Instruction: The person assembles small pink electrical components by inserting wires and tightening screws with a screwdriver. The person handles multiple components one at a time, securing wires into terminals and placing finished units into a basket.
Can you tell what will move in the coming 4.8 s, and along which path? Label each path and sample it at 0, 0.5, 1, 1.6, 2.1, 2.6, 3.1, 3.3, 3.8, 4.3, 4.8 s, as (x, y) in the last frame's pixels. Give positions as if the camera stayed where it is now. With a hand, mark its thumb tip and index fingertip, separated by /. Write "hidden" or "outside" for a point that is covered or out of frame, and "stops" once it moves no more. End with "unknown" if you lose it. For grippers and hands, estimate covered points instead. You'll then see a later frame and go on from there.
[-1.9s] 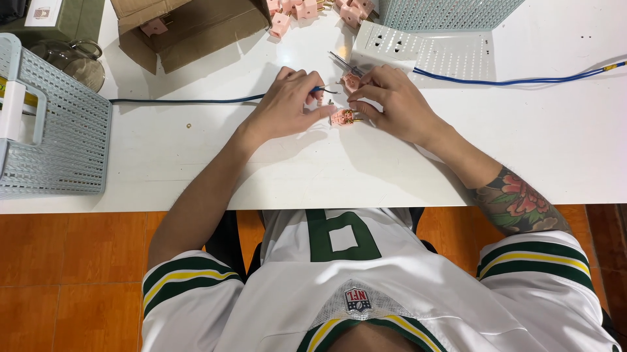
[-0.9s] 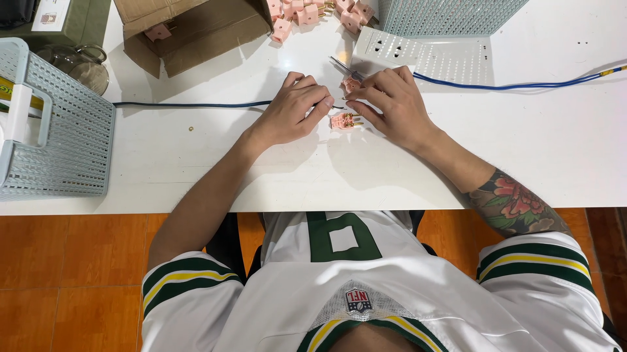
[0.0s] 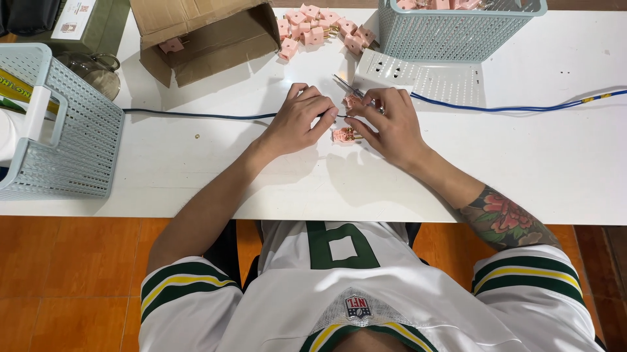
left hand: (336, 113)/(330, 120) (336, 112)/(330, 120) (336, 111)/(331, 119) (335, 108)/(330, 114) (341, 143)/(332, 127) (339, 141)/(331, 130) (338, 139)/(330, 130) (338, 140)/(330, 130) (340, 141)/(332, 129) (339, 141)/(333, 130) (345, 143)/(333, 128)
right hand: (349, 118)/(353, 112) (350, 118)/(351, 112) (351, 114)/(355, 113) (355, 113)/(363, 106) (352, 135)/(359, 126) (354, 133)/(362, 127) (354, 131)/(362, 127) (354, 130)/(361, 127) (355, 128)/(358, 127) (358, 126)/(356, 125) (360, 120)/(360, 121)

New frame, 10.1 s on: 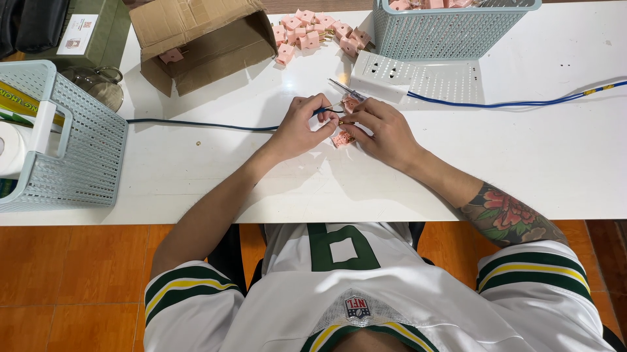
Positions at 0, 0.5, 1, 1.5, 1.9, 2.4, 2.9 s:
brass plug pin: (345, 122) (350, 115) (357, 107) (354, 110) (353, 113) stops
left hand: (331, 124)/(326, 120) (330, 107)/(326, 119) (331, 108)/(327, 121) (334, 113)/(329, 122) (335, 117)/(330, 125) stops
right hand: (344, 125)/(344, 120) (348, 119)/(348, 113) (356, 111)/(357, 104) (356, 112)/(355, 106) (353, 115)/(353, 109) (351, 118)/(350, 113) (349, 121)/(348, 113)

